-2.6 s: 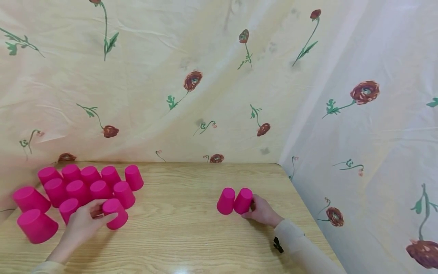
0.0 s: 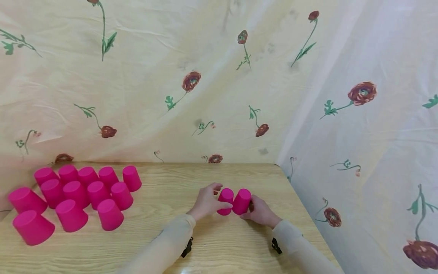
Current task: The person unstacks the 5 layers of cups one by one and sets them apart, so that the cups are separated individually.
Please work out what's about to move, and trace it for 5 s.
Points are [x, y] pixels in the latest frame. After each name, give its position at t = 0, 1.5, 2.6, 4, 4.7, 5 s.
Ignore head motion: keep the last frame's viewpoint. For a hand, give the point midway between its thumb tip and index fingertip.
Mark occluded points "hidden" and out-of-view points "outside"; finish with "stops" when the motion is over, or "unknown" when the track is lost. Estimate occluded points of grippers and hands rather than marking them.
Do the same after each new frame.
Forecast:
pink plastic cup: [225, 202] [158, 190] [151, 182] stops
pink plastic cup: [242, 202] [241, 201] [241, 202] [241, 202] [240, 202] [232, 202]
left hand: [234, 195] [166, 184] [157, 176] stops
right hand: [249, 208] [249, 208] [249, 208] [249, 208] [245, 207] [237, 206]

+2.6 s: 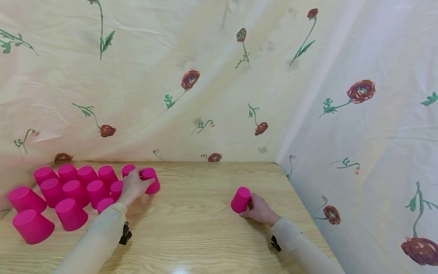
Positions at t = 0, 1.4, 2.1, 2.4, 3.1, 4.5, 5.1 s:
pink plastic cup: [240, 200] [240, 200] [239, 200] [231, 200] [191, 201] [153, 206] [151, 208]
right hand: [249, 206] [249, 206] [245, 205] [237, 205] [199, 205] [161, 211] [158, 213]

